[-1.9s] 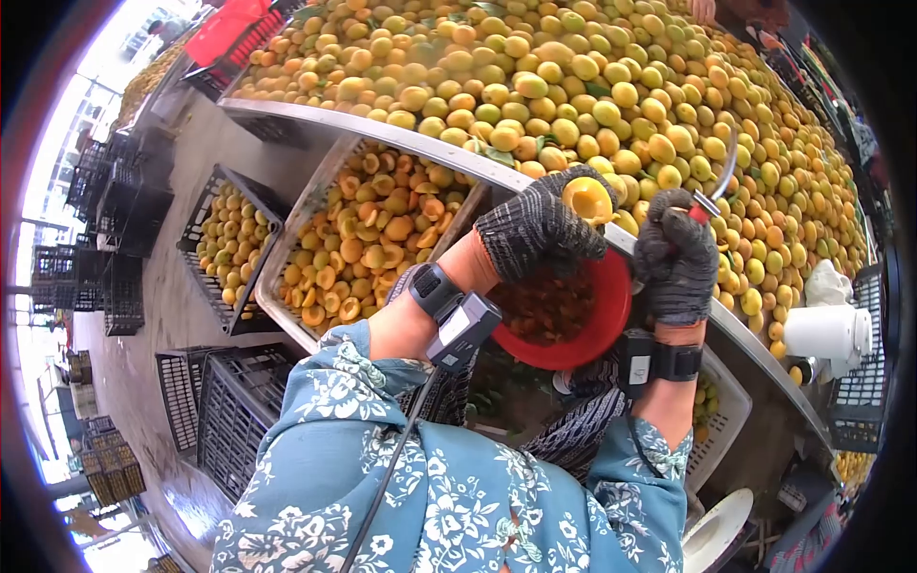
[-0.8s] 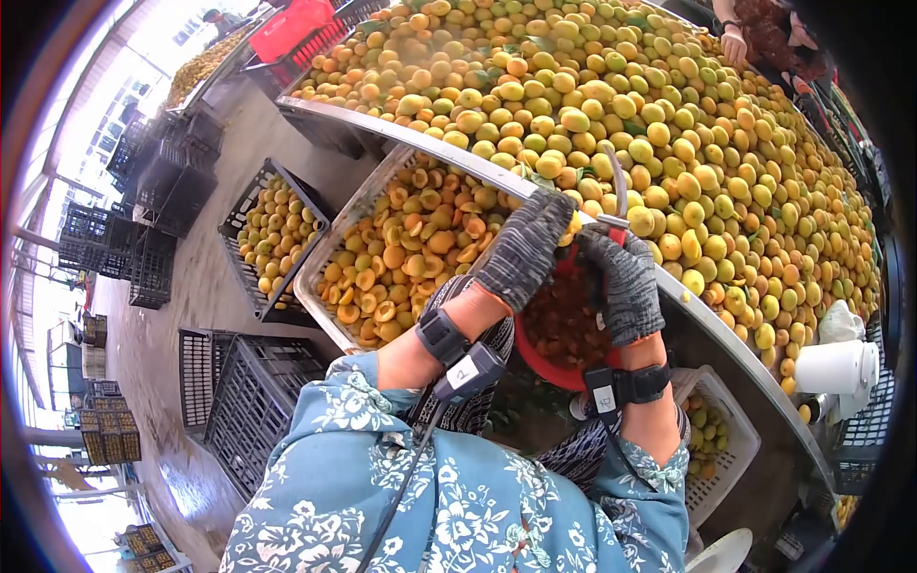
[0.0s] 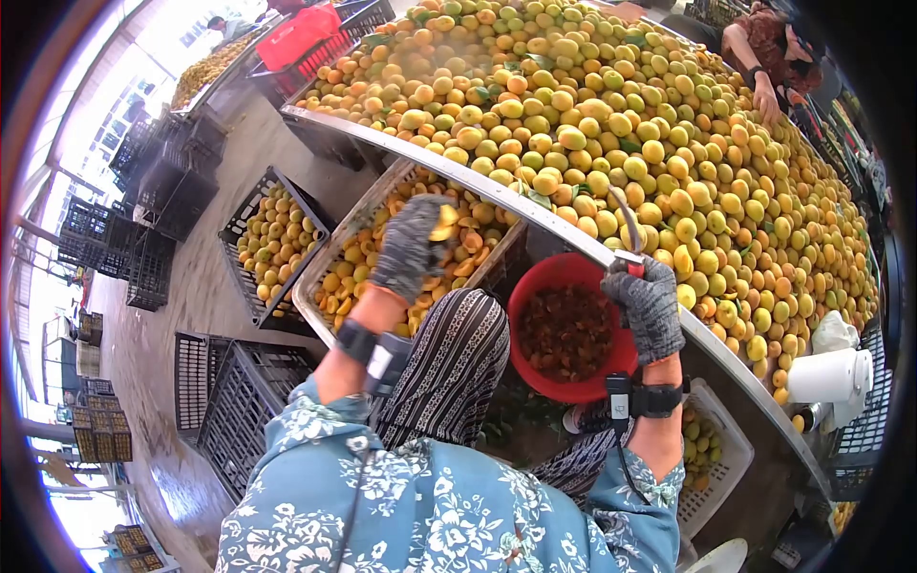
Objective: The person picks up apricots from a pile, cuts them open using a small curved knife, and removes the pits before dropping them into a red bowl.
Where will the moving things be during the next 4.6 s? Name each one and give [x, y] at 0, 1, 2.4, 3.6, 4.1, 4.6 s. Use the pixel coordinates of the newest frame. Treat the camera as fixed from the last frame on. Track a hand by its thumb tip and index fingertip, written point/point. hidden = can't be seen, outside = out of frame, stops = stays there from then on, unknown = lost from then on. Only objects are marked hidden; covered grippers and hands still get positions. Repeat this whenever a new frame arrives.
curved knife with red handle: [635, 252] [698, 256] [634, 237] [635, 229] [644, 228] [641, 222]
yellow-orange apricot: hidden hidden [613, 191] [627, 207] [635, 215] [634, 207]
left hand: [435, 199]/[450, 201] [607, 115]/[597, 95] [621, 206]/[627, 173] [618, 186]/[644, 209] [621, 193]/[635, 196] [621, 183]/[637, 199]
right hand: [608, 276]/[609, 274] [669, 263]/[667, 262] [634, 257]/[630, 250] [626, 244]/[628, 233] stops

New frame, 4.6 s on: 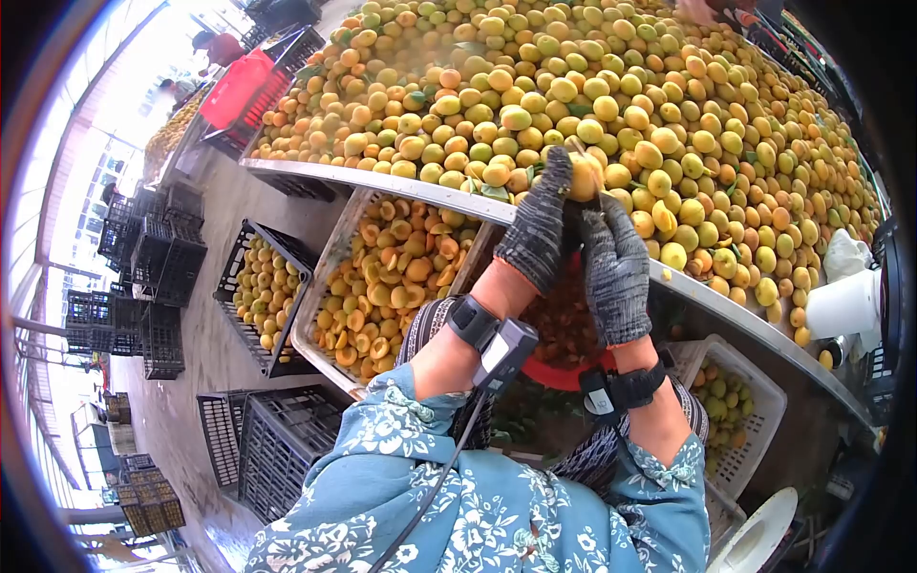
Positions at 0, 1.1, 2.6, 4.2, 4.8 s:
curved knife with red handle: [596, 192] [597, 211] [584, 212] [566, 214] [640, 183]
yellow-orange apricot: [582, 178] [588, 192] [572, 194] [555, 198] [565, 207]
left hand: [559, 156]/[585, 167] [578, 163]/[594, 169] [563, 162]/[580, 171] [549, 167]/[567, 175] [560, 174]/[577, 191]
right hand: [588, 215]/[590, 200] [591, 221]/[597, 205] [577, 221]/[588, 211] [554, 232]/[559, 214] [613, 210]/[620, 195]

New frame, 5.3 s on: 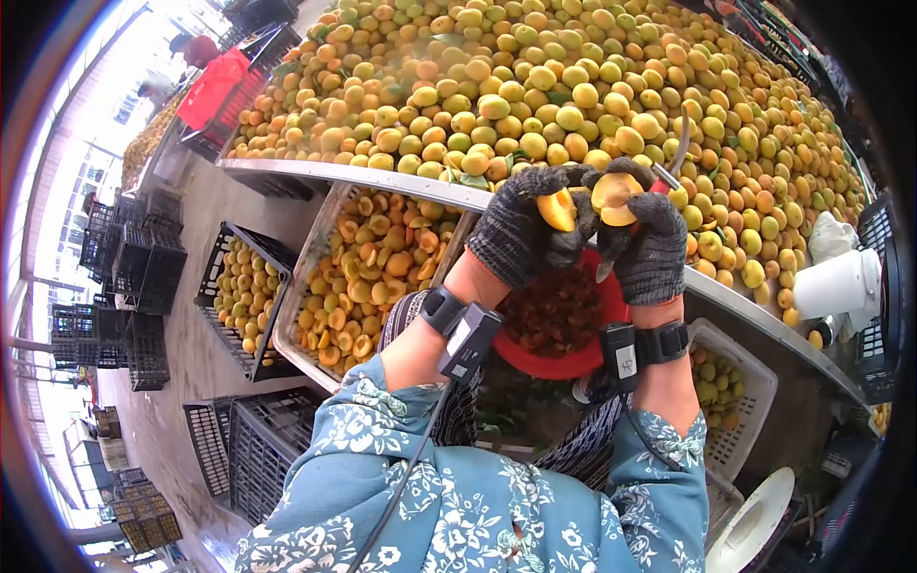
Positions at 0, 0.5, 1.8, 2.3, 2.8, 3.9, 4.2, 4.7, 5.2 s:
curved knife with red handle: [673, 170] [657, 168] [695, 150] [679, 148] [624, 152] [674, 162] [650, 147] [572, 190] [592, 246]
yellow-orange apricot: [616, 199] [600, 210] [587, 236] [589, 238] hidden [573, 240] [562, 214] [551, 208] [370, 247]
left hand: [547, 173]/[592, 181] [403, 216]/[397, 201] [574, 185]/[592, 196] [589, 198]/[591, 192] [588, 230]/[586, 226] [604, 247]/[607, 208] [553, 166]/[567, 181] [531, 172]/[547, 177] [371, 225]/[369, 214]
right hand: [641, 198]/[618, 168] [634, 213]/[593, 175] [650, 141]/[638, 144] [615, 146]/[622, 140] [564, 163]/[577, 150] [637, 148]/[620, 154] [601, 166]/[598, 159] [562, 203]/[565, 184] [592, 269]/[585, 247]

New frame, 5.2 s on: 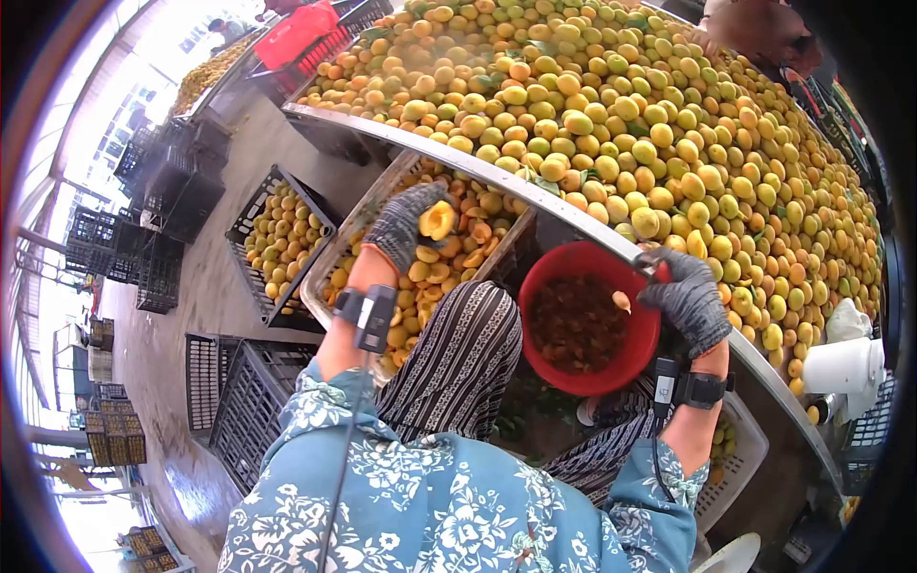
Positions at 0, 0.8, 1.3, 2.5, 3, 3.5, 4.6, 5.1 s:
curved knife with red handle: [648, 272] [695, 221] [689, 223] [656, 205] [648, 200] [656, 201] stops
yellow-orange apricot: hidden hidden hidden [637, 166] [639, 175] [651, 184] [658, 190] [652, 193]
left hand: [445, 200]/[444, 189] [591, 135]/[578, 108] [576, 132]/[572, 111] [638, 169]/[641, 141] [630, 160]/[642, 152] [649, 173]/[658, 174] [648, 174]/[660, 185] [650, 169]/[655, 172]
right hand: [644, 292]/[641, 271] [666, 239]/[672, 229] [660, 242]/[666, 231] [648, 226]/[639, 224] [639, 219]/[630, 218] [642, 217]/[640, 213] [652, 221]/[645, 209] [648, 224]/[646, 214]

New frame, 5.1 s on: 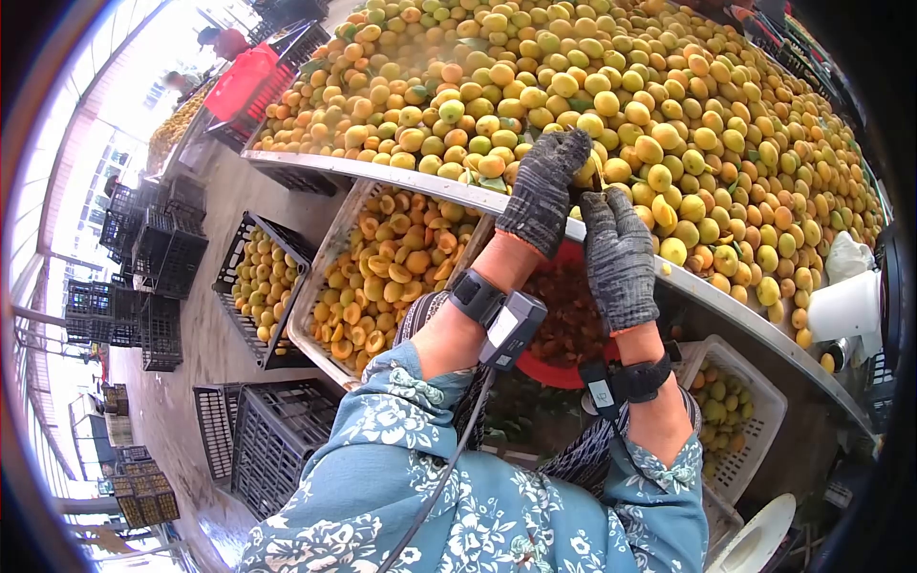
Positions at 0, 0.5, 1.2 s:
left hand: [578, 142]/[587, 143] [557, 129]/[584, 142] [589, 153]/[587, 152]

